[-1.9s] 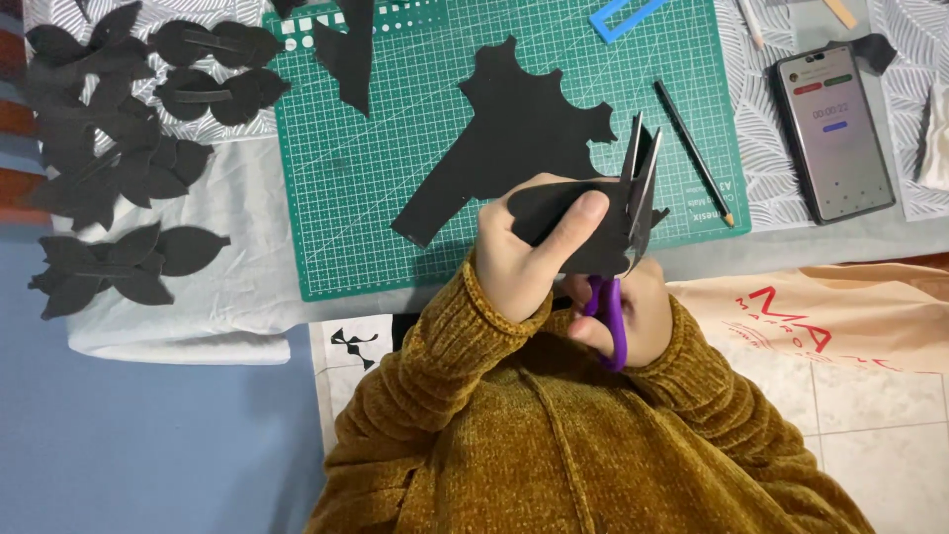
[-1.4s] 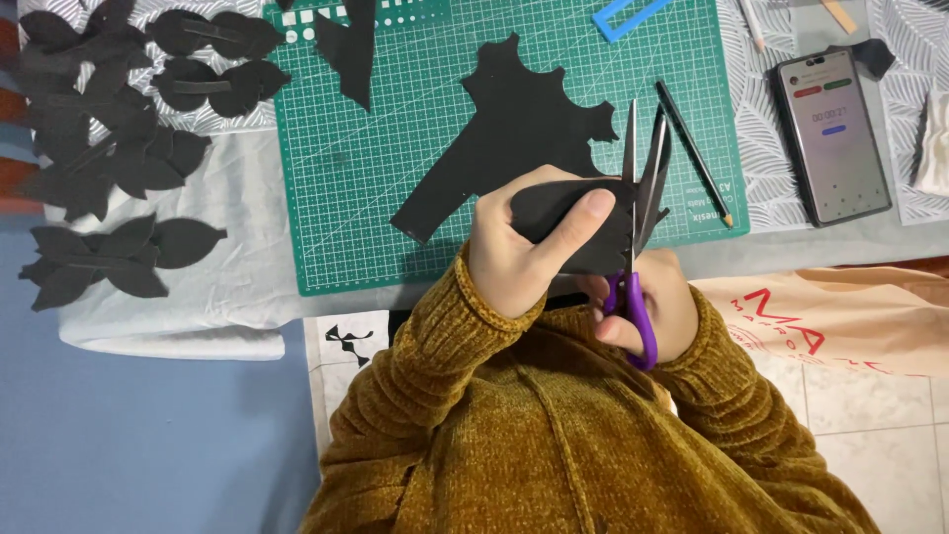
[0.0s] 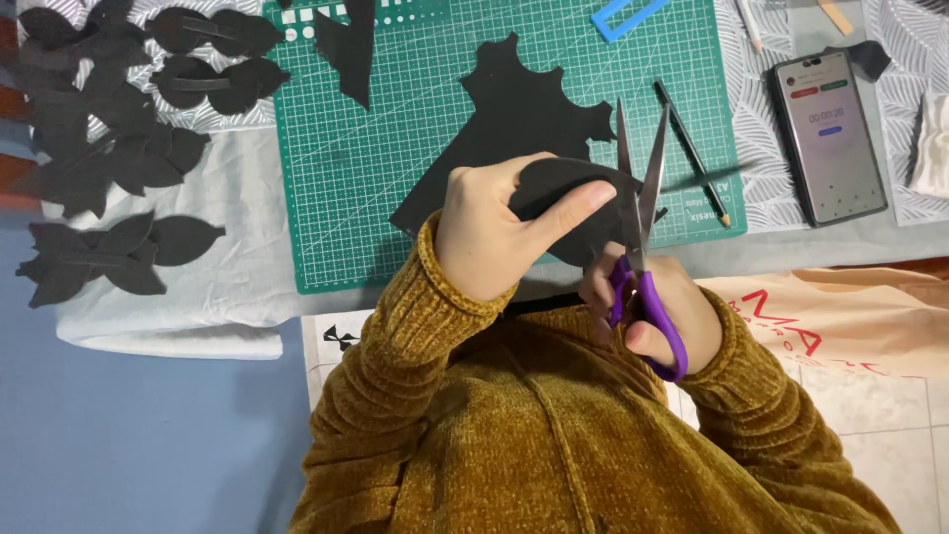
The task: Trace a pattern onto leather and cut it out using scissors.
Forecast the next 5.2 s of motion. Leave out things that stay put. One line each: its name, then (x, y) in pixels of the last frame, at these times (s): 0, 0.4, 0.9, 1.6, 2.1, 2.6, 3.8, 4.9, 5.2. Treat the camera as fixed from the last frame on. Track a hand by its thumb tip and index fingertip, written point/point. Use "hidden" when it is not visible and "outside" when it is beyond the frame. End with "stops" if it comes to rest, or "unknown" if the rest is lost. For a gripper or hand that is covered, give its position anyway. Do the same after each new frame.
purple-handled scissors: (636, 249) (636, 238) (644, 246) (658, 235) (669, 235) (666, 220) (775, 208) (701, 181) (662, 173)
small scalloped black leather piece: (578, 208) (578, 208) (577, 212) (569, 210) (558, 206) (548, 200) (246, 154) stops
black leather rectangle with traced outline: hidden hidden hidden hidden hidden hidden (564, 242) (583, 232) (576, 232)
left hand: (602, 186)/(595, 188) (608, 192)/(600, 193) (600, 191)/(597, 194) (598, 207)/(592, 193) (589, 207)/(585, 190) (577, 201)/(570, 188) (524, 250)/(509, 174) (569, 254)/(551, 263) (567, 249)/(569, 208)
right hand: (626, 356)/(600, 317) (617, 343)/(599, 306) (621, 340)/(627, 309) (666, 338)/(693, 299) (684, 321)/(723, 292) (676, 304)/(708, 284) (710, 260)/(723, 259) (633, 220)/(635, 212) (625, 218)/(630, 203)

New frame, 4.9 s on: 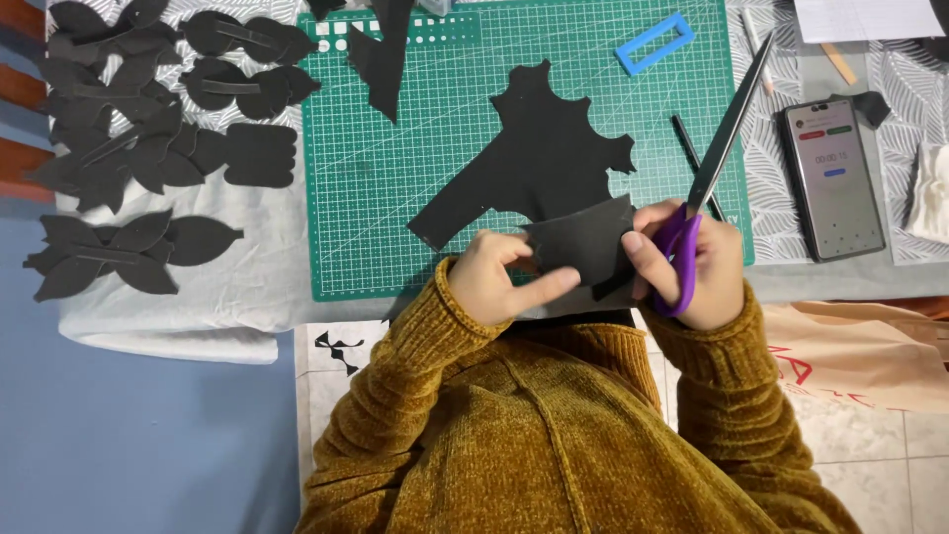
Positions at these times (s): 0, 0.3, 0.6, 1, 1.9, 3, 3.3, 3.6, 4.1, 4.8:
purple-handled scissors: (694, 205) (659, 195) (687, 215) (614, 260) (616, 261) (620, 256) (617, 263) (627, 255) (632, 258) (646, 273)
black leather rectangle with traced outline: (581, 246) (575, 246) (575, 229) (576, 239) (576, 235) (582, 219) (580, 216) (586, 216) stops
left hand: (569, 266)/(549, 274) (567, 261)/(569, 223) (586, 221)/(575, 225) (597, 214)/(577, 263) (601, 214)/(574, 252) (605, 291)/(580, 302) (623, 218)/(615, 225) (634, 228)/(629, 230) (632, 227)/(618, 240) (640, 236)/(626, 234)
right hand: (629, 239)/(631, 231) (622, 236)/(627, 221) (637, 262)/(628, 256) (577, 335)/(562, 296) (574, 331)/(579, 315) (563, 308)/(591, 306) (560, 322)/(578, 314) (572, 322)/(585, 306) (579, 331)/(586, 304) (608, 361)/(612, 333)

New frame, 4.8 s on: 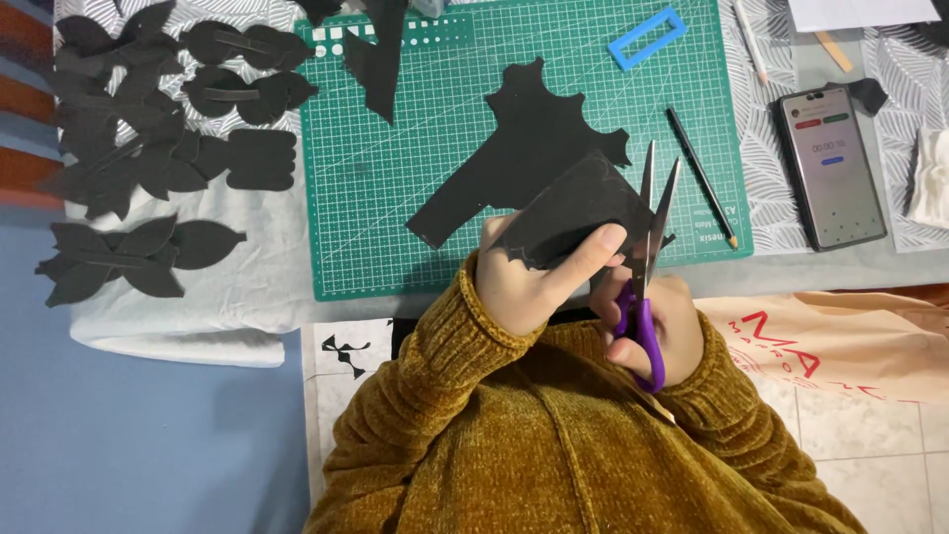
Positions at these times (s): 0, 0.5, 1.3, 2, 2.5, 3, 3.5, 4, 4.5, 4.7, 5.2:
purple-handled scissors: (641, 273) (649, 279) (662, 287) (686, 286) (691, 286) (692, 285) (642, 270) (635, 246) (633, 242) (634, 245) (645, 254)
black leather rectangle with traced outline: (581, 217) (583, 219) (586, 217) (593, 215) (596, 217) (595, 212) (604, 216) (608, 207) (602, 209) (598, 204) (592, 199)
left hand: (629, 235)/(616, 234) (625, 235)/(609, 264) (618, 239)/(594, 272) (614, 249)/(595, 260) (607, 258)/(598, 257) (603, 250)/(594, 240) (621, 239)/(607, 228) (620, 221)/(607, 241) (609, 215)/(601, 252) (599, 214)/(597, 225) (603, 209)/(594, 224)
right hand: (605, 361)/(610, 333) (620, 372)/(629, 335) (647, 387)/(658, 344) (700, 386)/(716, 340) (714, 386)/(744, 338) (720, 383)/(748, 337) (631, 379)/(598, 323) (617, 355)/(577, 296) (619, 344)/(592, 309) (610, 347)/(596, 312) (620, 348)/(615, 316)

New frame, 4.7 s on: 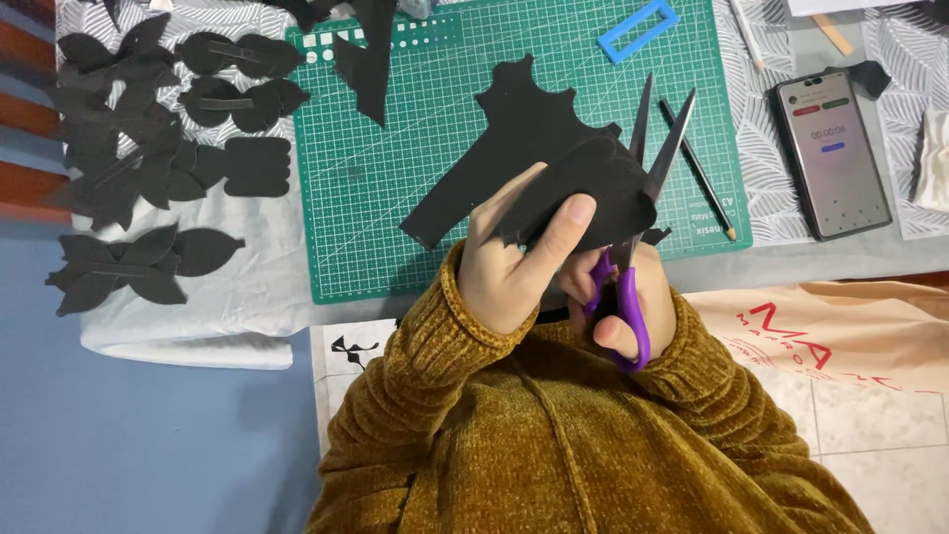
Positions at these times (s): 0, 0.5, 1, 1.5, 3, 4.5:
purple-handled scissors: (627, 237) (636, 246) (643, 247) (660, 251) (639, 256) (642, 250)
black leather rectangle with traced outline: (584, 197) (579, 192) (574, 200) (572, 206) (600, 239) (598, 237)
left hand: (584, 207)/(585, 218) (589, 202)/(583, 217) (583, 200)/(575, 213) (578, 210)/(539, 236) (613, 241)/(607, 241) (586, 224)/(582, 251)
right hand: (603, 341)/(592, 305) (611, 342)/(609, 309) (632, 349)/(626, 311) (662, 353)/(673, 314) (622, 353)/(588, 294) (615, 349)/(601, 319)

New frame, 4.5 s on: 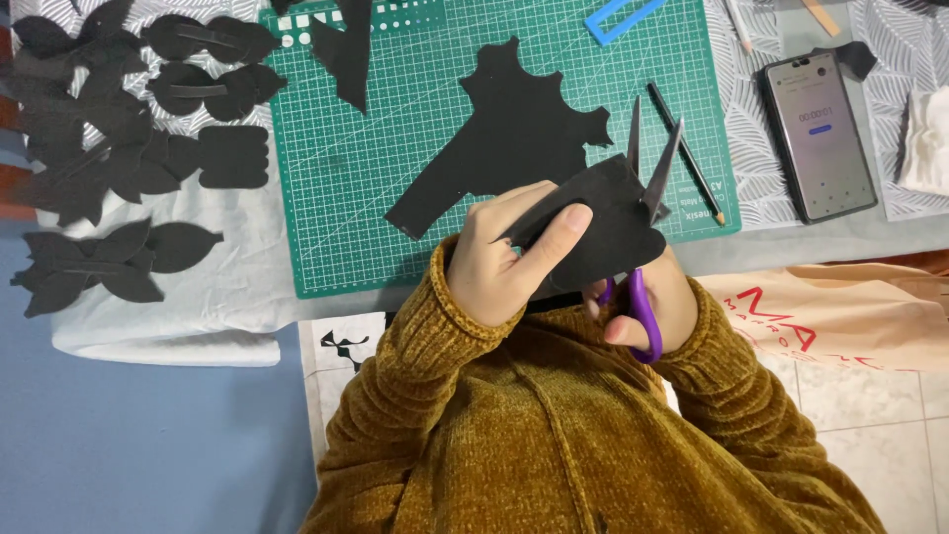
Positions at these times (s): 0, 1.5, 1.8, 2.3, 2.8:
purple-handled scissors: (638, 237) (664, 245) (672, 247) (673, 256) (661, 265)
black leather rectangle with traced outline: (593, 225) (569, 229) (563, 225) (559, 220) (517, 176)
left hand: (581, 212)/(576, 240) (573, 219)/(548, 221) (567, 216)/(557, 211) (564, 213)/(557, 201) (517, 168)/(486, 190)
right hand: (610, 342)/(595, 309) (673, 362)/(696, 308) (681, 362)/(712, 307) (689, 356)/(713, 312) (677, 356)/(698, 307)

